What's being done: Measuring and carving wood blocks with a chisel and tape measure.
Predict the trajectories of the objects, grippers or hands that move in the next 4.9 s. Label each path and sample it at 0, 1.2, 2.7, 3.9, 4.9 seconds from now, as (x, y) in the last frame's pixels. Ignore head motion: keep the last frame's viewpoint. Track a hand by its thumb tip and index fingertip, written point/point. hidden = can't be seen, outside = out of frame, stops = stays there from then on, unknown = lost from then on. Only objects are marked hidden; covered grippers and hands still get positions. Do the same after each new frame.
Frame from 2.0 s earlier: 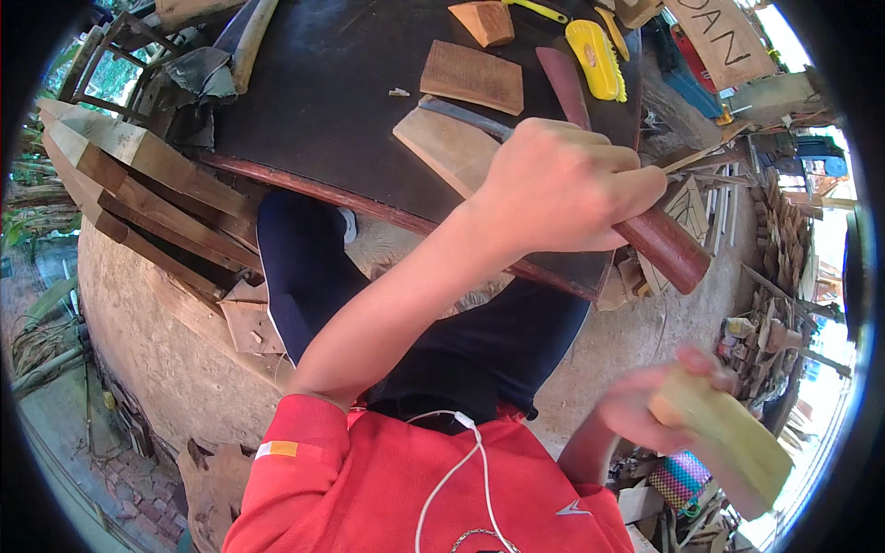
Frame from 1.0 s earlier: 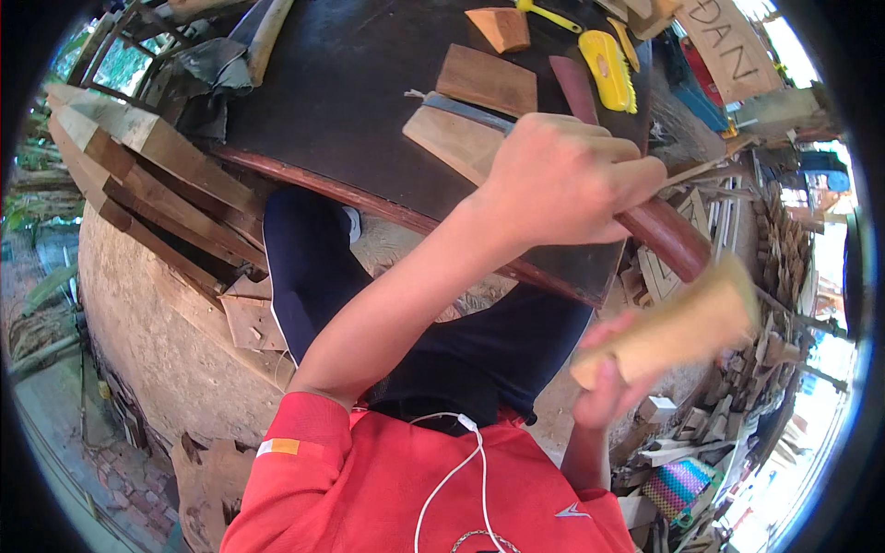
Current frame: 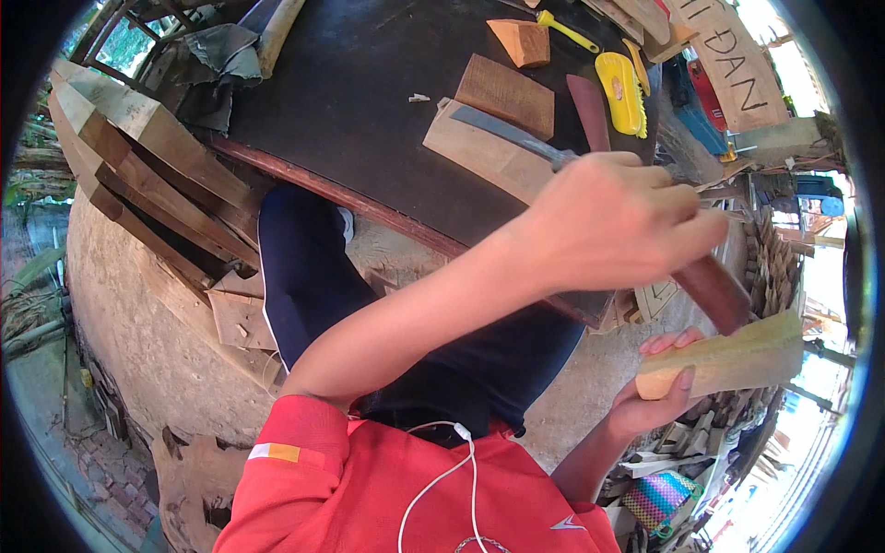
chisel with reddish-brown handle: (696, 276) (729, 151) (686, 121) (724, 180) (712, 151)
pale wooden mallet block: (722, 359) (744, 299) (752, 235) (779, 270) (762, 247)
left hand: (675, 247)/(687, 220) (700, 168)/(713, 118) (661, 141)/(643, 97) (677, 160)/(681, 139) (681, 156)/(670, 117)
right hand: (689, 376)/(724, 328) (712, 325)/(737, 281) (754, 283)/(742, 246) (769, 296)/(760, 249) (780, 320)/(783, 276)

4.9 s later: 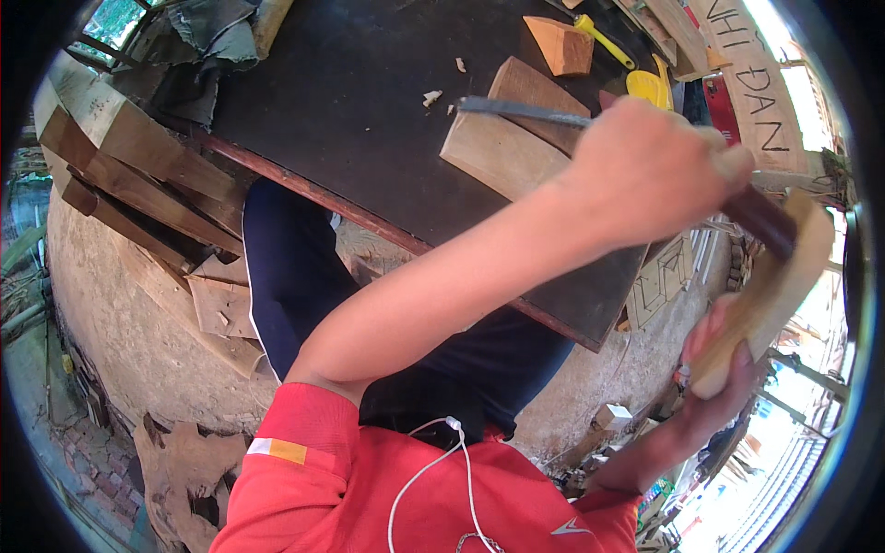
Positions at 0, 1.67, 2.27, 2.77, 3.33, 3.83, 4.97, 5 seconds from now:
chisel with reddish-brown handle: (744, 207) (750, 211) (748, 219) (740, 214) (740, 265) (750, 243) (746, 267) (743, 267)
pale wooden mallet block: (765, 293) (748, 310) (791, 406) (765, 333) (790, 357) (761, 330) (790, 343) (783, 339)
left hand: (711, 202)/(710, 164) (717, 209)/(723, 172) (714, 217)/(718, 182) (705, 206)/(708, 174) (706, 236)/(713, 214) (712, 227)/(721, 195) (711, 246)/(714, 219) (707, 248)/(711, 219)
right hand: (770, 367)/(779, 323) (748, 349)/(757, 308) (774, 406)/(776, 342) (737, 380)/(728, 316) (782, 383)/(789, 317) (753, 358)/(753, 298) (779, 385)/(782, 322) (769, 376)/(770, 315)

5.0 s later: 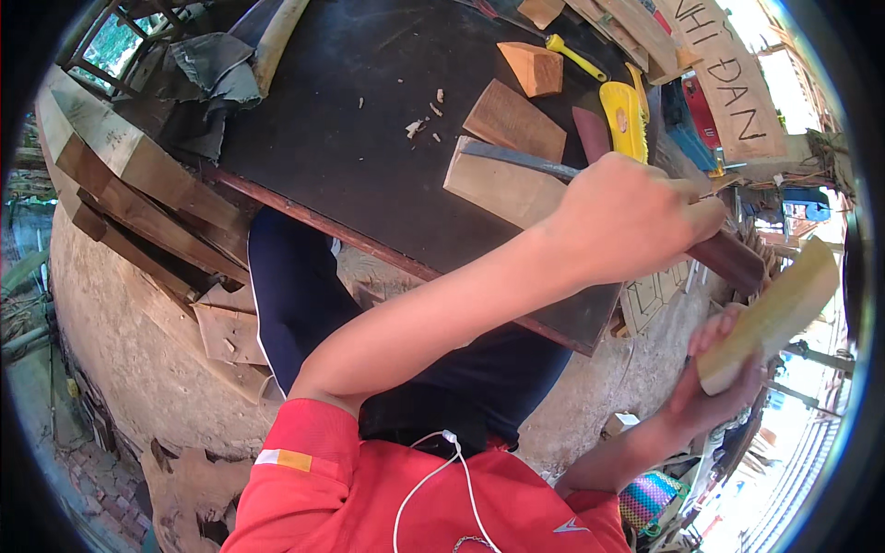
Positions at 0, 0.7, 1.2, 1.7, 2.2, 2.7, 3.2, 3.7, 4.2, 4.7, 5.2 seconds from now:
chisel with reddish-brown handle: (716, 253) (461, 220) (398, 164) (381, 278) (374, 301) (333, 295) (342, 27) (335, 66) outside stops
pale wooden mallet block: (770, 317) (597, 258) (574, 295) (518, 293) (507, 290) (463, 205) (429, 89) (401, 24) outside stops
long rough wooden beam: hidden (532, 6) (532, 6) (532, 6) (532, 6) (532, 6) (532, 6) (532, 6) (532, 6) (534, 3) outside
left hand: (680, 240)/(679, 213) (457, 233)/(450, 183) (396, 196)/(382, 128) (395, 307)/(382, 230) (389, 333)/(386, 266) (364, 327)/(338, 239) (348, 65)/(322, 16) (367, 25)/outside (534, 18)/outside (537, 21)/outside outside
right hand: (760, 354)/(754, 296) (564, 286)/(569, 242) (542, 318)/(542, 272) (498, 321)/(485, 260) (490, 316)/(469, 267) (448, 249)/(430, 182) (404, 126)/(466, 81) (400, 73)/(435, 19) (583, 17)/outside outside outside

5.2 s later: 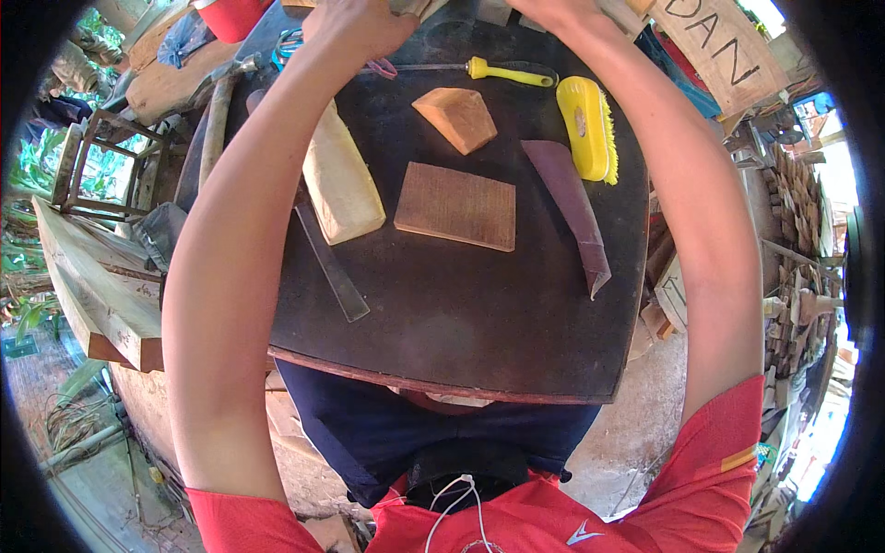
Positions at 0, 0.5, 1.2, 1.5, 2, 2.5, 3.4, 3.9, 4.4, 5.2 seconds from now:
long rough wooden beam: (418, 8) (400, 2) (390, 93) (388, 95) (381, 108) (357, 90) (362, 95) (367, 100) (436, 53) (499, 39)
smooth pinkish wooden beam: hidden outside outside hidden hidden hidden outside (568, 34) (670, 115) (585, 145)
left hand: (405, 19)/(365, 24) (381, 37)/(332, 40) (394, 163)/(337, 135) (383, 181)/(332, 147) (379, 208)/(325, 175) (334, 171)/(283, 163) (305, 186)/(266, 185) (315, 187)/(276, 168) (314, 66)/(312, 76) (390, 52)/(373, 24)
right hand: outside outside outside outside outside outside (492, 19)/(530, 21) (629, 63)/(619, 68) (725, 212)/(699, 193) (685, 238)/(662, 196)

